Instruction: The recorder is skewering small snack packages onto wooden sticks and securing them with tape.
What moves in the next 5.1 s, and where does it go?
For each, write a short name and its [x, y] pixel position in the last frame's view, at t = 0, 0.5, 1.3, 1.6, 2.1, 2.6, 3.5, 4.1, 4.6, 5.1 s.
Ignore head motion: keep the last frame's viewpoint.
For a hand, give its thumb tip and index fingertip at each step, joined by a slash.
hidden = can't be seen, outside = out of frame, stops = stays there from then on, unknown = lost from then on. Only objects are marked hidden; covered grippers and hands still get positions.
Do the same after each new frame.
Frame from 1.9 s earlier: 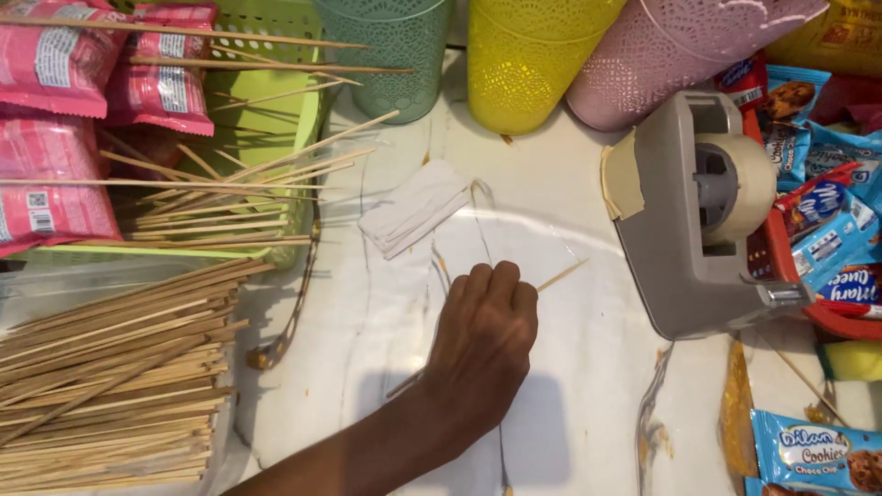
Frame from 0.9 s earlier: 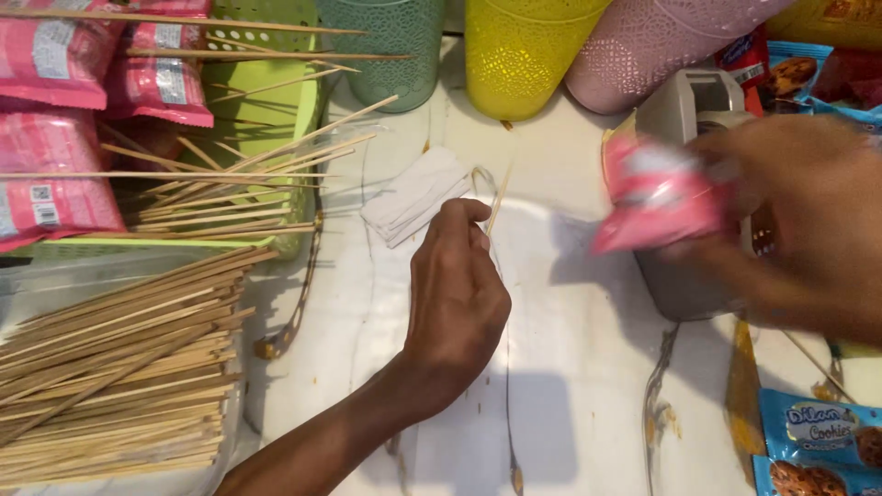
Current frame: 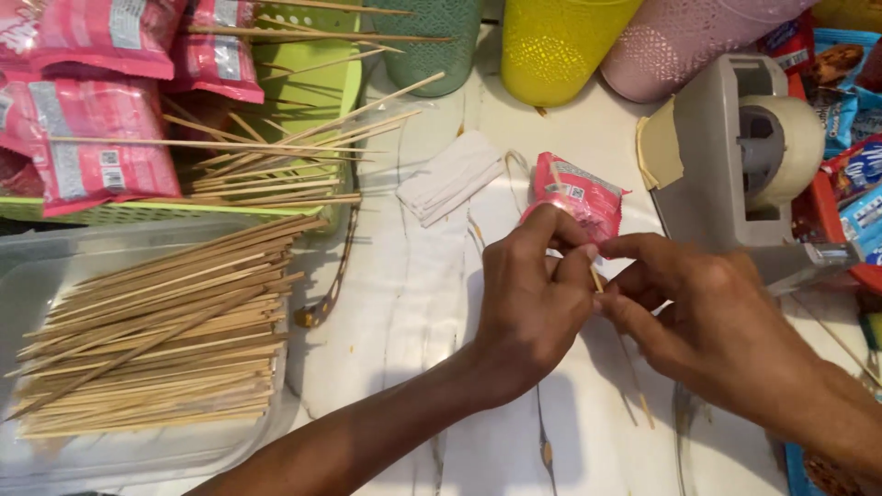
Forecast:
wooden skewer: [601, 292] [632, 275] [580, 302] [576, 310] [570, 313] [573, 315] [574, 313] [573, 312] [571, 307] [568, 298]
pink snack packet: [576, 200] [556, 192] [547, 212] [546, 216] [549, 215] [552, 214] stops
strip of clear tape: hidden hidden hidden hidden hidden hidden [804, 205] [818, 236] [829, 258] [790, 298]
left hand: [579, 256]/[579, 253] [532, 252]/[563, 220] [557, 242]/[541, 212] [549, 252]/[547, 201] [530, 249]/[557, 206] [517, 253]/[554, 207] [522, 248]/[558, 205] [520, 247]/[555, 201] [520, 245]/[554, 199] [540, 238]/[553, 188]
right hand: [608, 307]/[609, 257] [652, 288]/[626, 259] [574, 296]/[579, 239] [569, 302]/[564, 248] [598, 277]/[603, 247] outside/[874, 222] [840, 214]/[818, 228] unknown

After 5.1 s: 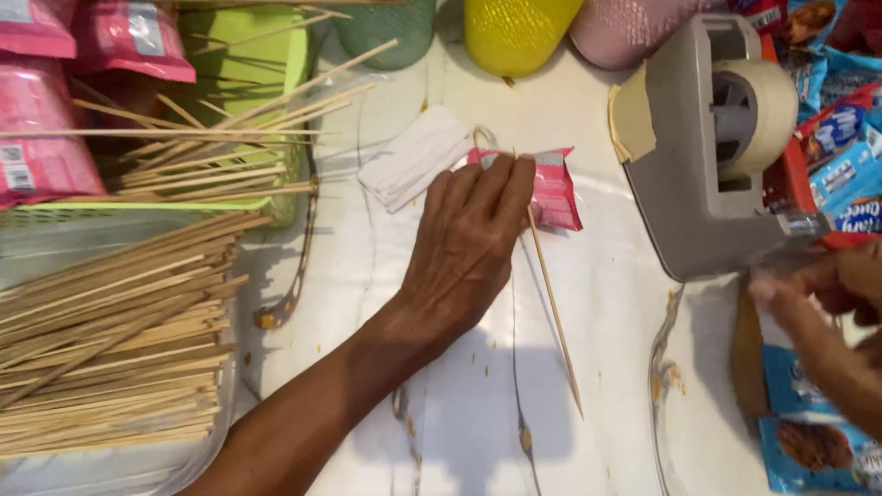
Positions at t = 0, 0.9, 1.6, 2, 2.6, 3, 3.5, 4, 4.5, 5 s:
wooden skewer: [547, 284] [550, 296] [550, 303] [550, 303] [550, 303] [550, 303] [550, 303] [556, 308] [563, 303] [567, 304]
strip of clear tape: [772, 276] [576, 280] [575, 231] [569, 196] [545, 161] [548, 167] [535, 175] [536, 177] [537, 183] [535, 185]
left hand: [517, 221]/[529, 168] [527, 236]/[530, 179] [555, 241]/[581, 186] [546, 197]/[555, 174] [521, 171]/[512, 127] [522, 214]/[490, 116] [524, 234]/[520, 147] [523, 235]/[521, 149] [525, 241]/[530, 195] [525, 240]/[528, 201]
right hand: [747, 306]/[780, 296] [565, 322]/[595, 264] [594, 270]/[595, 231] [598, 226]/[574, 191] [574, 157]/[568, 149] [577, 151]/[582, 149] [550, 182]/[557, 181] [545, 182]/[557, 180] [542, 189]/[562, 189] [551, 195]/[597, 173]

